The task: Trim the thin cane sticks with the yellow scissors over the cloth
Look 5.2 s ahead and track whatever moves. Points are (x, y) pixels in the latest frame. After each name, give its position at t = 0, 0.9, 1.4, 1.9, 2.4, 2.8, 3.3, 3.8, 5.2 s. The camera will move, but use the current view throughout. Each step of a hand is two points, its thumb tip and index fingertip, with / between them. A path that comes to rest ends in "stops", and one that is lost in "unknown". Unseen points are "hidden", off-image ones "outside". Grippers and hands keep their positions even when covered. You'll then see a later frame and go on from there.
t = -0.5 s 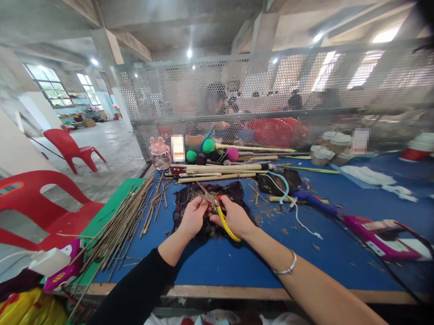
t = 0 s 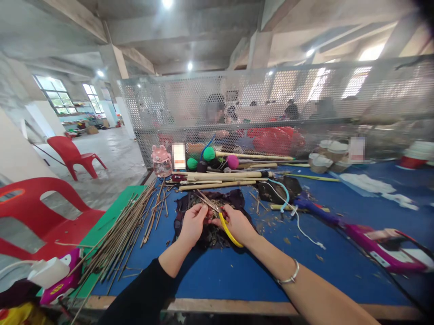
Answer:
yellow and red handled scissors: (222, 218) (221, 216) (227, 215) (228, 214) (231, 215) (224, 216) (221, 219) stops
short cane stick stub: (207, 211) (208, 212) (215, 217) (217, 217) (217, 218) (209, 207) stops
left hand: (208, 205)/(211, 211) (210, 208)/(212, 211) (216, 220)/(217, 221) (217, 220)/(221, 221) (219, 221)/(222, 223) (208, 207)/(209, 207) (208, 208)/(212, 208) stops
right hand: (214, 221)/(221, 217) (216, 220)/(221, 212) (218, 215)/(219, 212) (217, 216)/(220, 212) (219, 215)/(221, 212) (215, 220)/(217, 208) (212, 226)/(214, 212) (212, 226)/(217, 214) (213, 225)/(219, 214)

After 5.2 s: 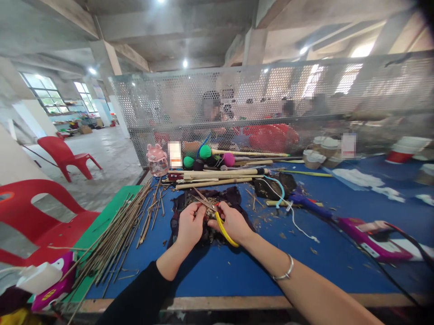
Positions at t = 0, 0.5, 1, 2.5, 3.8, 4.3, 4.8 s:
yellow and red handled scissors: (218, 217) (217, 218) (217, 221) (234, 239) (245, 257) (246, 257) (249, 256)
long thin cane stick: hidden hidden hidden hidden hidden (143, 213) (141, 235)
left hand: (205, 206)/(210, 207) (202, 205)/(207, 207) (202, 206)/(208, 212) (192, 219)/(191, 216) (137, 226)/(134, 223) (142, 227)/(142, 228) (142, 252)/(146, 240)
right hand: (210, 223)/(216, 213) (211, 226)/(213, 211) (208, 226)/(212, 215) (224, 249)/(235, 238) (241, 268)/(249, 256) (239, 268)/(248, 254) (241, 261)/(247, 251)

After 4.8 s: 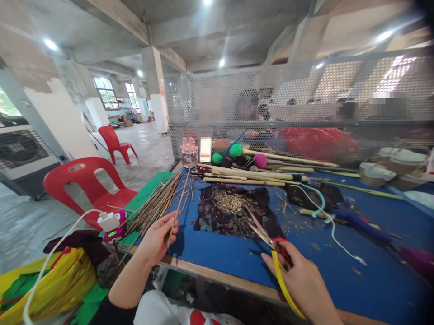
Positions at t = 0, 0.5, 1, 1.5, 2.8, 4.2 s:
yellow and red handled scissors: (275, 252) (272, 187) (271, 182) (276, 184) (276, 216) (263, 201)
long thin cane stick: (178, 208) (239, 239) (230, 223) (234, 217) (208, 197) (175, 219)
left hand: (178, 220)/(180, 213) (240, 243)/(243, 243) (241, 214)/(247, 212) (242, 199)/(247, 198) (207, 189)/(215, 197) (161, 201)/(158, 202)
right hand: (266, 254)/(272, 247) (252, 186)/(260, 188) (254, 177)/(261, 181) (255, 180)/(256, 180) (255, 203)/(261, 213) (246, 198)/(251, 203)

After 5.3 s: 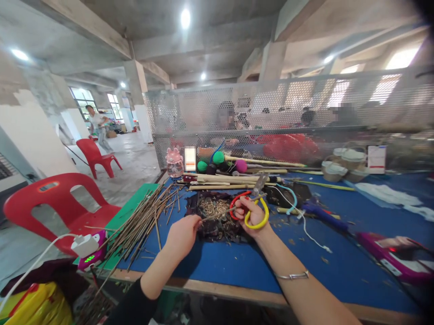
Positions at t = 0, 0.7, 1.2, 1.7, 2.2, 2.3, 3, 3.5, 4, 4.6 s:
yellow and red handled scissors: (253, 202) (253, 200) (251, 201) (260, 199) (261, 200) (262, 201) (260, 202) (268, 199) stops
thin brown cane stick lengths: (216, 214) (228, 214) (240, 221) (227, 205) (227, 209) (227, 209) (230, 213) (238, 206) stops
left hand: (202, 222)/(204, 224) (222, 215)/(211, 218) (238, 232)/(232, 233) (217, 208)/(216, 216) (218, 215)/(222, 218) (216, 213)/(220, 215) (179, 203)/(181, 202) (192, 201)/(189, 199) unknown
right hand: (240, 198)/(242, 202) (243, 202)/(246, 203) (246, 199)/(246, 201) (249, 198)/(250, 198) (247, 195)/(249, 198) (247, 196)/(248, 198) (243, 197)/(245, 201) (253, 192)/(255, 197) stops

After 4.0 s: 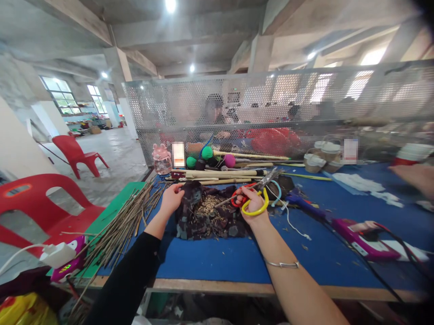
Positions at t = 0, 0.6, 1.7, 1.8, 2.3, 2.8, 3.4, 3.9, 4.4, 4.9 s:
yellow and red handled scissors: (256, 193) (256, 193) (238, 191) (233, 192) (228, 197) (229, 193) (221, 182) (239, 184) (224, 195) (232, 192)
thin brown cane stick lengths: (226, 201) (224, 203) hidden hidden hidden hidden hidden hidden (216, 220) (219, 231)
right hand: (242, 187)/(244, 191) (241, 187)/(243, 191) (235, 198)/(240, 196) (231, 197)/(235, 197) (227, 201)/(235, 198) (231, 195)/(234, 192) (224, 187)/(224, 186) (233, 187)/(236, 191) (215, 200)/(215, 202) (217, 196)/(222, 197)

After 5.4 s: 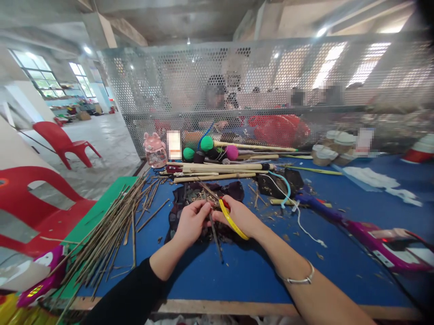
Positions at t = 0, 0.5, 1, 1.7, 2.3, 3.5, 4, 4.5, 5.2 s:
thin brown cane stick lengths: (215, 235) (215, 233) (212, 232) (213, 229) (212, 231) (211, 233) (211, 236) (209, 234) (206, 234)
left hand: (213, 204)/(215, 206) (215, 206)/(214, 216) (210, 205)/(211, 217) (209, 203)/(212, 208) (207, 204)/(210, 215) (208, 204)/(212, 210) (206, 203)/(211, 210) (207, 202)/(209, 206) (204, 202)/(207, 209)
right hand: (214, 217)/(221, 210) (211, 226)/(217, 212) (208, 224)/(217, 212) (212, 218)/(218, 211) (207, 224)/(215, 212) (210, 225)/(216, 212) (208, 221)/(212, 217) (209, 215)/(213, 214) (209, 219)/(219, 210)

